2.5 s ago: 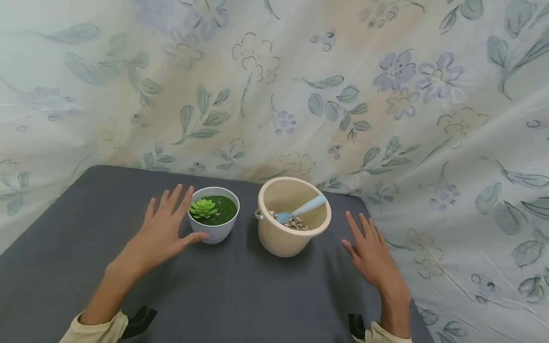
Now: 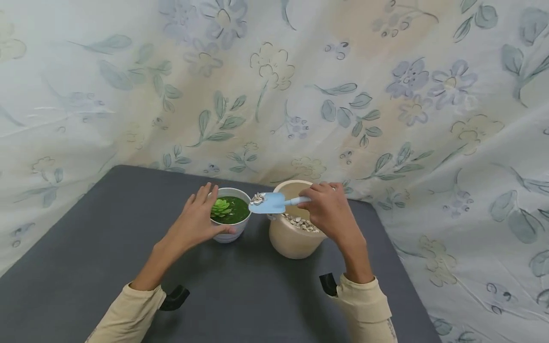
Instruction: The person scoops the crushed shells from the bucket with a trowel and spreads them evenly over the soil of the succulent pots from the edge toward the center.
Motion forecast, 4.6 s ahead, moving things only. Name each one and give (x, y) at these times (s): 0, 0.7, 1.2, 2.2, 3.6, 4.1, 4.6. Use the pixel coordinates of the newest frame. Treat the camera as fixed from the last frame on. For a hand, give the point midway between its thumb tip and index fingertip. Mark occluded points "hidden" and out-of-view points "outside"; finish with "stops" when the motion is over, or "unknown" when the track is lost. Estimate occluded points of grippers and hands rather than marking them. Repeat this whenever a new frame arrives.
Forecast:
light blue trowel: (281, 203) (246, 215) (241, 212) (320, 203) (306, 211) (316, 212) (328, 210)
left hand: (226, 208) (218, 211) (216, 210) (227, 201) (285, 214) (285, 214) (283, 209)
right hand: (301, 203) (263, 213) (264, 207) (334, 199) (318, 210) (332, 213) (348, 210)

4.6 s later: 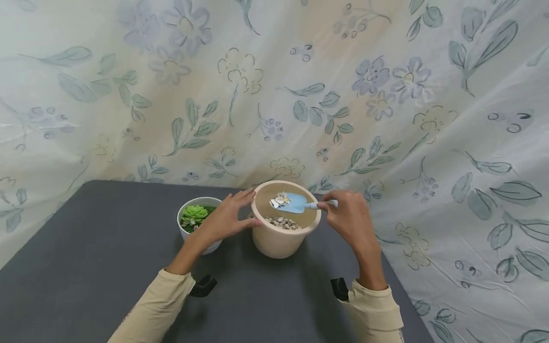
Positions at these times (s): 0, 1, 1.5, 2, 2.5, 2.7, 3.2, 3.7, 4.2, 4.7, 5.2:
light blue trowel: (302, 204) (247, 212) (219, 219) (214, 217) (219, 214) (215, 211) (223, 200) (290, 193) (293, 213) (283, 218) (283, 208)
left hand: (260, 208) (195, 217) (194, 220) (194, 218) (190, 218) (189, 219) (187, 219) (198, 213) (260, 207) (264, 211) (263, 211)
right hand: (321, 203) (264, 210) (234, 212) (228, 206) (234, 204) (230, 201) (239, 193) (307, 188) (306, 205) (292, 215) (295, 206)

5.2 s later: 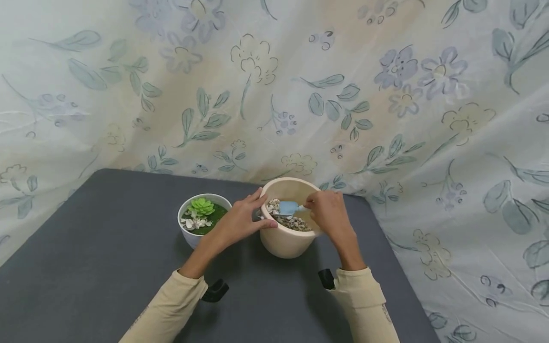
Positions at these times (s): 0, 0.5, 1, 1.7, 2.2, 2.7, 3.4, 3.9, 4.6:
light blue trowel: (294, 208) (304, 205) (315, 202) (288, 202) (260, 204) (226, 215) (219, 212) (229, 210) (289, 202)
left hand: (273, 210) (273, 210) (272, 210) (235, 210) (205, 216) (197, 218) (192, 215) stops
right hand: (307, 206) (319, 203) (333, 201) (311, 199) (280, 202) (242, 208) (237, 205) (247, 202) (313, 200)

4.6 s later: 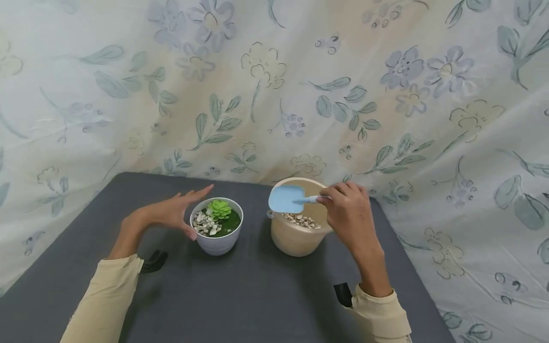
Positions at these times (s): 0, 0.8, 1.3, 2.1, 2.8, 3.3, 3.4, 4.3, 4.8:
light blue trowel: (298, 199) (312, 212) (303, 215) (308, 203) (320, 204) (317, 202) (316, 202) (284, 208) (256, 212)
left hand: (207, 210) (284, 210) (285, 212) (285, 211) (281, 209) (269, 204) (265, 204) (225, 212) (212, 219)
right hand: (321, 197) (324, 207) (313, 208) (322, 202) (338, 204) (337, 202) (335, 202) (303, 207) (275, 210)

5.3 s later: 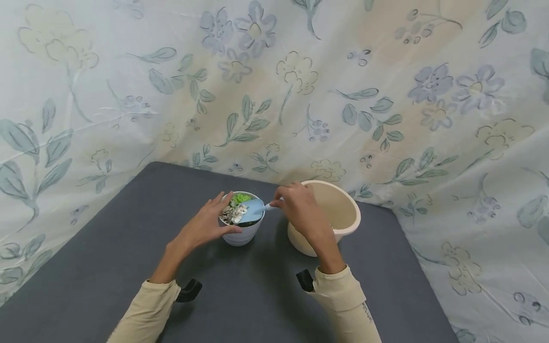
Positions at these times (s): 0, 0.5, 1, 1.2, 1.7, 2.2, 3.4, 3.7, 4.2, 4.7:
light blue trowel: (259, 209) (260, 205) (272, 200) (290, 200) (342, 203) (330, 213) (324, 208) (335, 208) (341, 210) (345, 212)
left hand: (237, 211) (236, 211) (231, 211) (231, 211) (273, 193) (305, 209) (304, 209) (304, 209) (304, 209) (302, 201)
right hand: (274, 206) (276, 200) (288, 197) (310, 198) (358, 199) (341, 209) (337, 207) (351, 206) (360, 210) (368, 213)

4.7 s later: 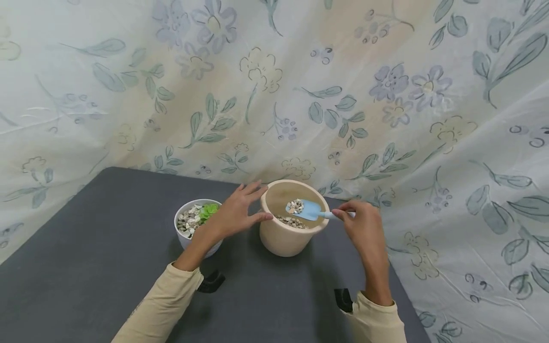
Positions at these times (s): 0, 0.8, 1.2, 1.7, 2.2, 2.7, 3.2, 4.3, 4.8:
light blue trowel: (316, 212) (306, 212) (286, 213) (255, 215) (222, 221) (220, 218) (229, 208) (300, 220) (287, 215)
left hand: (272, 203) (257, 202) (237, 203) (211, 211) (197, 222) (195, 222) (190, 224) (278, 222) (278, 216)
right hand: (337, 211) (328, 210) (308, 210) (275, 210) (237, 213) (236, 209) (246, 204) (311, 212) (300, 208)

